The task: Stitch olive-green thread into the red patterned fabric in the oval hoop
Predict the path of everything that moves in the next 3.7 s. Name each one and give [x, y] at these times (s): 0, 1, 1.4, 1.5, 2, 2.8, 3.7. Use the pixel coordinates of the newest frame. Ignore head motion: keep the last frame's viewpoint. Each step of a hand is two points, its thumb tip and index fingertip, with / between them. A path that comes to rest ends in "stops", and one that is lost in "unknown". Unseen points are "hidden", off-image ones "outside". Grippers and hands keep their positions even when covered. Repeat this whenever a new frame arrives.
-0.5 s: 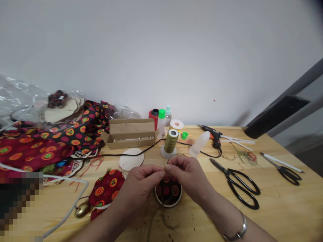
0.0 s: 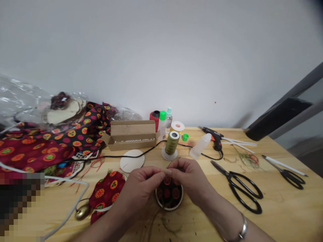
left hand: [168, 172]/[170, 177] [162, 170]/[165, 173] [169, 176]/[172, 180] [171, 180]/[176, 183] [170, 188]/[177, 194] [163, 170]/[167, 161] [169, 176]/[170, 179]
right hand: [165, 171]/[169, 172] [172, 165]/[172, 170] [173, 162]/[173, 168] [173, 162]/[173, 168] [170, 163]/[174, 169] [166, 170]/[169, 175] [166, 171]/[169, 175]

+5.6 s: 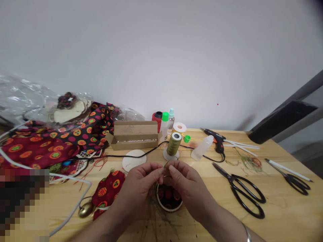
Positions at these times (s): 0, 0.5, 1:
left hand: [167, 168]/[166, 174] [170, 177]/[170, 184] [170, 172]/[168, 182]
right hand: [169, 165]/[168, 169] [168, 170]/[173, 174] [167, 172]/[166, 174]

